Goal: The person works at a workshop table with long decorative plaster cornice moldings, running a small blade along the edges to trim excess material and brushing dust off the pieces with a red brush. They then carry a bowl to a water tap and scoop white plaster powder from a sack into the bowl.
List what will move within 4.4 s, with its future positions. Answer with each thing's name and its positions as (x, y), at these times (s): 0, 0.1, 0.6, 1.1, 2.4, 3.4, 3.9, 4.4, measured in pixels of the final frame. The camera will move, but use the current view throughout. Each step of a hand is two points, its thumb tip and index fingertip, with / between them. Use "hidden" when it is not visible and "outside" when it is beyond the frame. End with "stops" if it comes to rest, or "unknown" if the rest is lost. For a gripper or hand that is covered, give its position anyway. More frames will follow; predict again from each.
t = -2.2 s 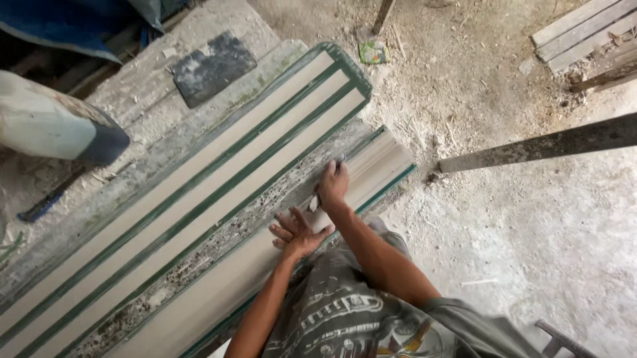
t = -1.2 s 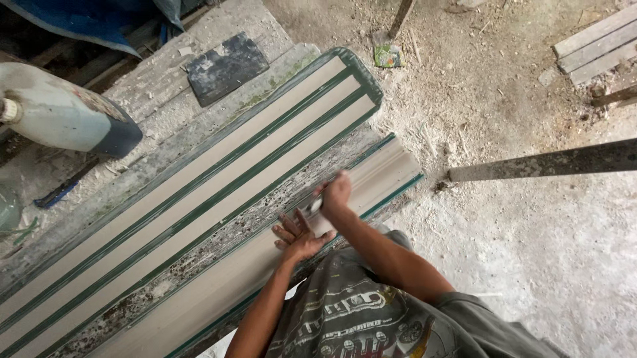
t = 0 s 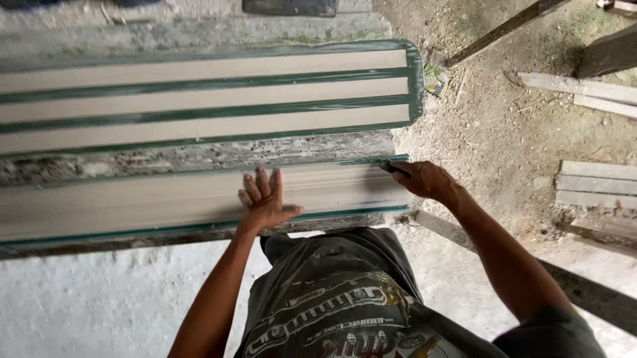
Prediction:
small utility knife: (400, 171) (406, 170) (319, 167) (370, 156) (193, 162) (30, 178) (170, 173) outside
left hand: (302, 211)/(277, 172) (303, 209)/(278, 171) (293, 188)/(261, 162) (202, 172)/(171, 185) (166, 188)/(149, 189) (31, 198)/(1, 215) (52, 192)/(14, 211) (52, 190)/(19, 209)
right hand: (397, 176)/(393, 164) (405, 173)/(403, 164) (318, 174)/(323, 171) (371, 162)/(369, 154) (172, 174)/(185, 161) (3, 190)/(26, 178) (154, 183)/(174, 167) outside

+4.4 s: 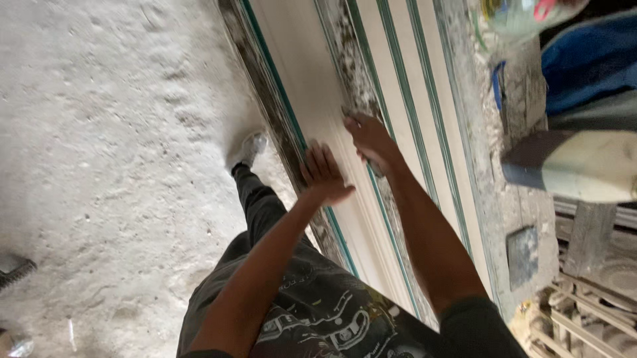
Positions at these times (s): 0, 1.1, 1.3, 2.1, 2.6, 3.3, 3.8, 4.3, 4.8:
small utility knife: (359, 136) (312, 11) (312, 3) outside (329, 55) (311, 6) outside outside outside
left hand: (360, 182)/(324, 141) outside (299, 1)/outside outside outside outside outside outside outside
right hand: (347, 120)/(348, 115) outside outside outside (318, 41)/(326, 48) outside/(309, 10) outside outside outside

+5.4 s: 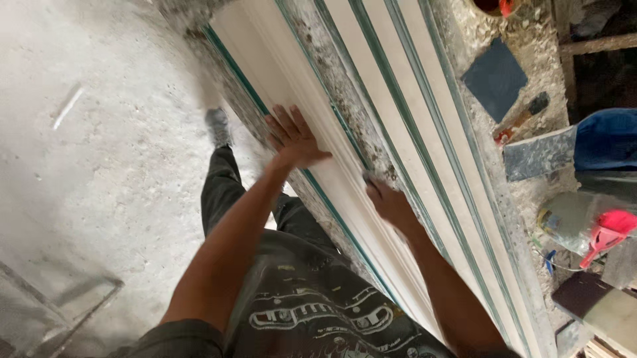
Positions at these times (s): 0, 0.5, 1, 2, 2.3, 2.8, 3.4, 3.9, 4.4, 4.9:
small utility knife: (375, 188) (315, 79) (324, 94) (297, 56) (324, 98) (306, 56) (353, 169) outside outside outside
left hand: (339, 150)/(291, 100) (323, 168)/(311, 127) (300, 84)/outside (305, 109)/(273, 35) (309, 103)/(272, 15) (301, 126)/(274, 52) (296, 132)/(297, 68) outside outside outside
right hand: (370, 193)/(373, 181) (302, 73)/(311, 68) (309, 89)/(315, 79) (284, 50)/(295, 52) (312, 84)/(313, 82) (304, 61)/(309, 73) (351, 170)/(351, 171) outside outside outside

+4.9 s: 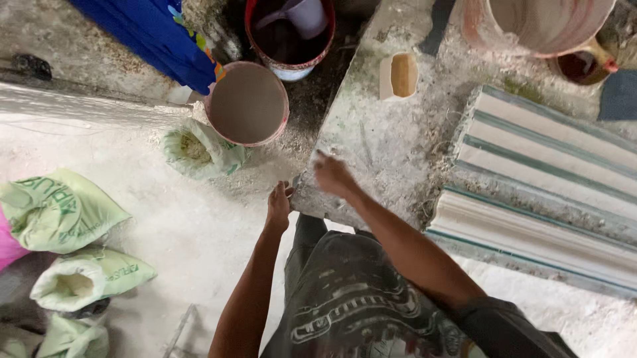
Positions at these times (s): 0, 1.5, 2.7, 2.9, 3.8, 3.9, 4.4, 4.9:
small utility knife: (326, 170) (424, 238) (527, 238) (547, 242) (518, 231) (525, 235) (605, 260) (543, 243)
left hand: (279, 174)/(290, 174) (281, 179)/(265, 155) (385, 206)/(385, 191) (410, 221)/(417, 203) (466, 263)/(486, 229) (467, 263)/(487, 226) (451, 265)/(471, 225) (452, 261)/(469, 223)
right hand: (316, 166)/(316, 153) (448, 224)/(429, 220) (558, 233)/(545, 230) (571, 240)/(560, 236) (550, 233)/(530, 227) (562, 239)/(549, 235) outside/(613, 253) (576, 244)/(558, 236)

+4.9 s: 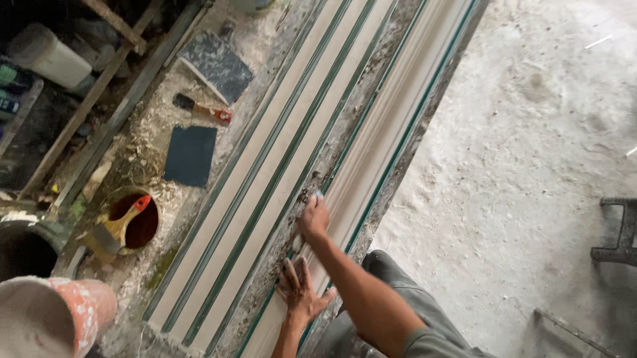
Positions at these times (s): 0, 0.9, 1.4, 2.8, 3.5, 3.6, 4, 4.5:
small utility knife: (309, 219) (391, 66) (359, 145) (423, 10) (425, 11) (425, 10) (384, 80) outside
left hand: (334, 291)/(300, 259) (364, 213)/(342, 189) (362, 209)/(340, 184) (393, 160)/(374, 133) (392, 159)/(376, 133) (392, 156)/(376, 130) (392, 158)/(372, 132) (432, 86)/(412, 62)
right hand: (312, 187)/(310, 194) (385, 47)/(383, 63) (363, 112)/(357, 121) outside outside outside/(411, 7) (386, 50)/(386, 58) outside

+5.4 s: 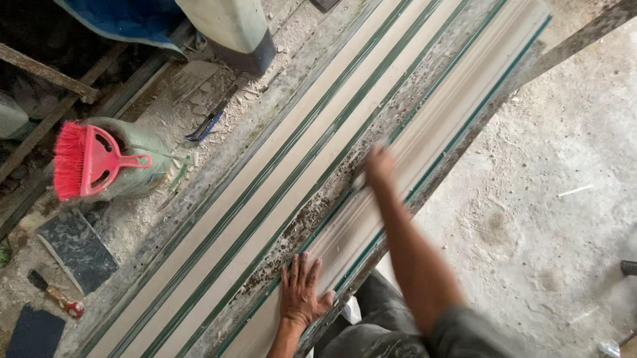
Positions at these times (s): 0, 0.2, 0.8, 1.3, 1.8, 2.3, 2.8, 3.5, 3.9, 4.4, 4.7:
small utility knife: (366, 167) (326, 222) (447, 69) (364, 179) (449, 72) (438, 85) outside (499, 143) (490, 148) (505, 142) (485, 110)
left hand: (330, 293)/(317, 258) (327, 290)/(313, 256) (387, 215)/(368, 185) (384, 224)/(361, 194) (413, 190)/(391, 160) (418, 183)/(401, 156) (419, 179)/(404, 148) (412, 181)/(397, 152) (413, 170)/(393, 141) (383, 178)/(377, 178) (374, 193)/(370, 196)
right hand: (369, 135)/(365, 150) (334, 186)/(337, 187) (450, 39)/(442, 55) (373, 148)/(381, 146) (453, 39)/(448, 52) (451, 49)/(450, 58) outside (492, 139)/(494, 141) (489, 128)/(478, 139) (502, 127)/(491, 133) (480, 105)/(470, 98)

